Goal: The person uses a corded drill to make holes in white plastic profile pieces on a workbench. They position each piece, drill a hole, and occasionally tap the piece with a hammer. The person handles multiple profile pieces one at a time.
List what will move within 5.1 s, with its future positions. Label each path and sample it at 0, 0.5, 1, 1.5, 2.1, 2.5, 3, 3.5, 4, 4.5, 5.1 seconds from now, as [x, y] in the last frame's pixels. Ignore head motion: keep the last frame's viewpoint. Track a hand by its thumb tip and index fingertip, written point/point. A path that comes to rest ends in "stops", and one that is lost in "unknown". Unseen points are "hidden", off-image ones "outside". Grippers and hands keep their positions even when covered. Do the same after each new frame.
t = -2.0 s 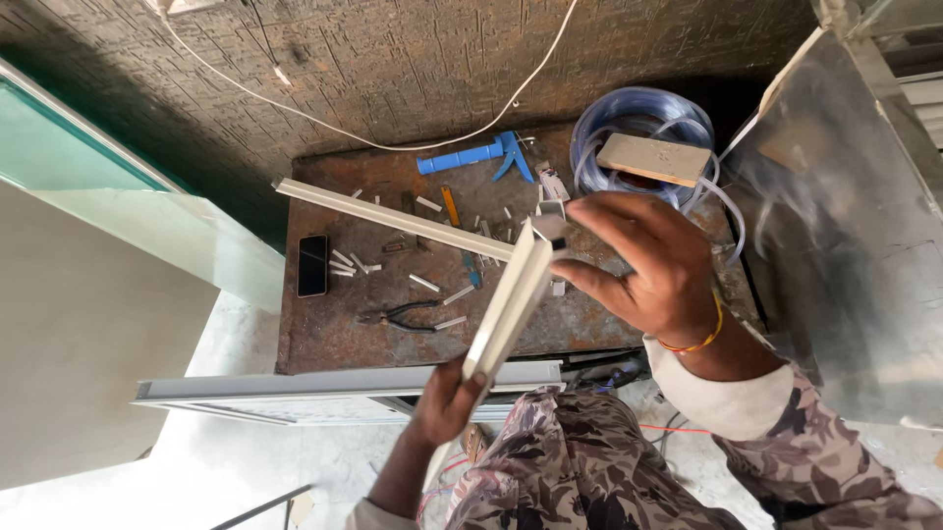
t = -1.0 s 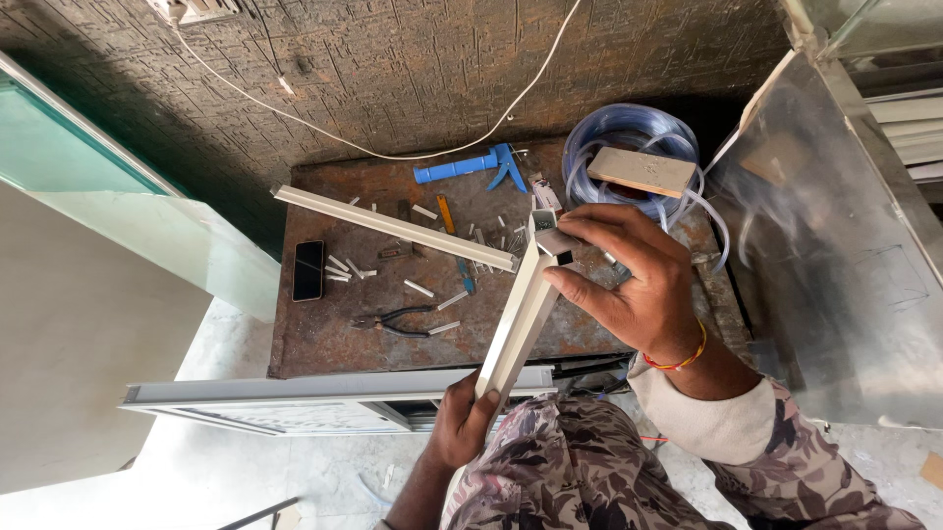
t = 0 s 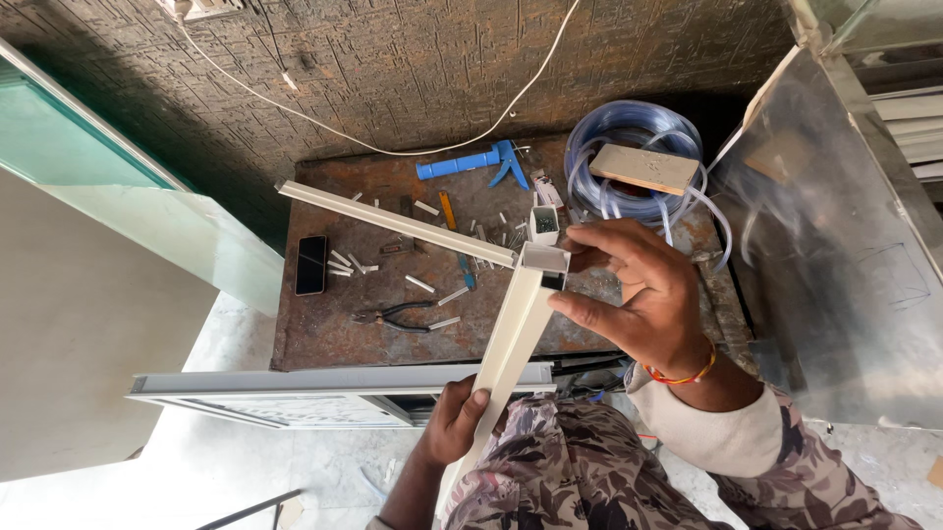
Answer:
white profile piece with metal corner bracket: [501, 361] [504, 387] [511, 388] [506, 379] [517, 383] [518, 382] [509, 379] [516, 349] [481, 338] [482, 317] [433, 332]
gray corded power drill: hidden hidden [605, 255] [605, 255] [605, 255] [605, 255] [605, 255] [605, 255] [649, 289] [646, 282] [740, 318]
left hand: [483, 391]/[502, 396] [487, 371]/[509, 398] [495, 385]/[525, 380] [527, 408]/[509, 366] [531, 411]/[521, 374] [535, 403]/[527, 379] [508, 381]/[526, 383] [526, 357]/[518, 324] [467, 305]/[506, 320] [495, 301]/[485, 299] [428, 305]/[444, 280]
right hand: [557, 303]/[570, 230] [577, 312]/[569, 258] [574, 341]/[560, 310] [625, 345]/[605, 287] [624, 345]/[601, 283] [620, 322]/[598, 274] [584, 304]/[574, 259] [572, 335]/[562, 289] [675, 300]/[669, 323] [671, 291]/[649, 310] [810, 377]/[749, 364]

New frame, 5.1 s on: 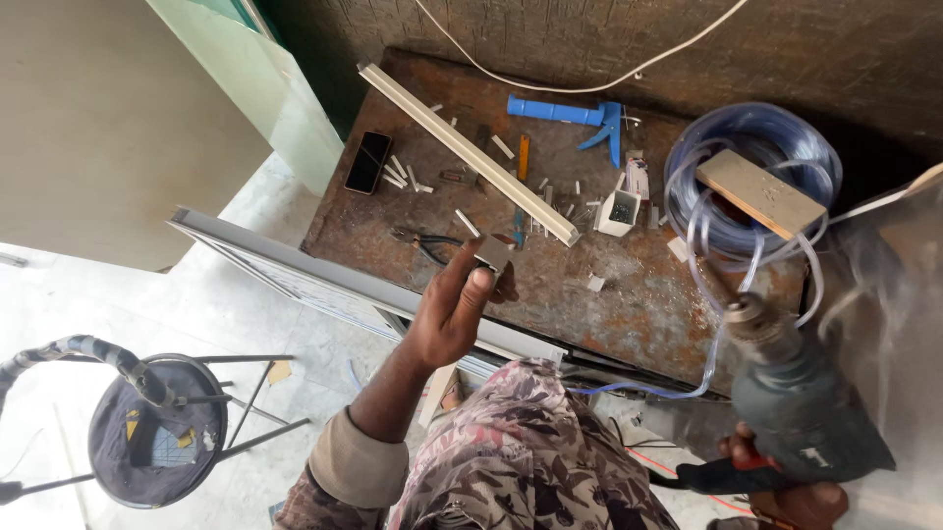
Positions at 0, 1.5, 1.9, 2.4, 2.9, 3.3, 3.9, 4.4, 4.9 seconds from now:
white profile piece with metal corner bracket: [471, 302] [452, 307] [441, 316] [442, 325] [445, 325] [444, 323] [425, 323] [425, 324] [432, 332]
gray corded power drill: [796, 405] [905, 383] [701, 424] [695, 419] [705, 418] [700, 414] [658, 429] [668, 414] [671, 413]
left hand: [478, 274]/[503, 249] [450, 250]/[486, 220] [441, 256]/[474, 219] [448, 254]/[477, 219] [450, 256]/[483, 224] [449, 256]/[481, 220] [462, 244]/[471, 262] [451, 245]/[469, 254] [450, 251]/[475, 255]
right hand: [837, 491]/[774, 446] outside/[887, 407] [635, 432]/[664, 361] [705, 464]/[733, 395] [727, 470]/[753, 406] [743, 474]/[769, 416] [708, 478]/[746, 422] [700, 484]/[733, 407] [699, 482]/[737, 408]

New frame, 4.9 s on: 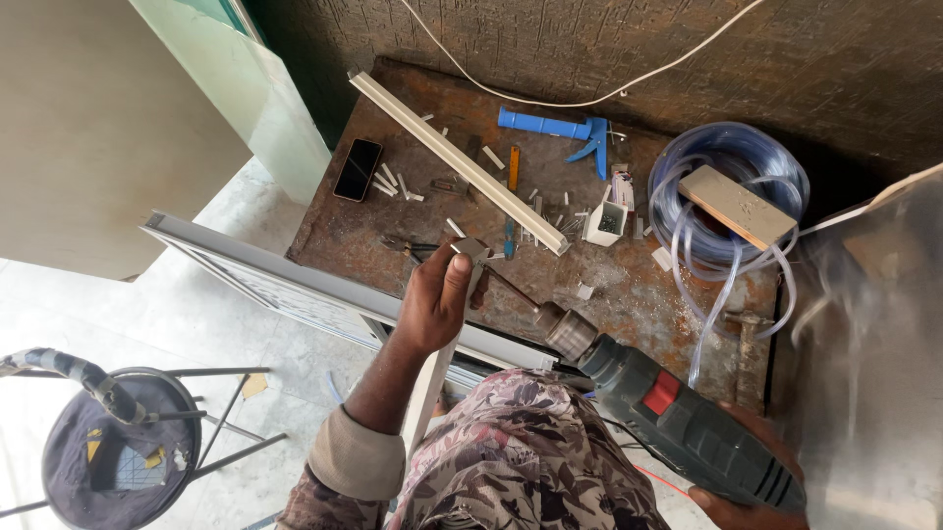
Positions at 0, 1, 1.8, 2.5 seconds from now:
white profile piece with metal corner bracket: [442, 339] [514, 280] [559, 293] [554, 332]
gray corded power drill: [670, 415] [695, 375] [675, 327] [672, 302]
left hand: [463, 257]/[483, 262] [522, 290]/[508, 252] [594, 298]/[567, 255] [584, 347]/[567, 288]
right hand: [696, 483]/[728, 410] [716, 403]/[693, 389] [673, 336]/[693, 338] [584, 324]/[570, 318]

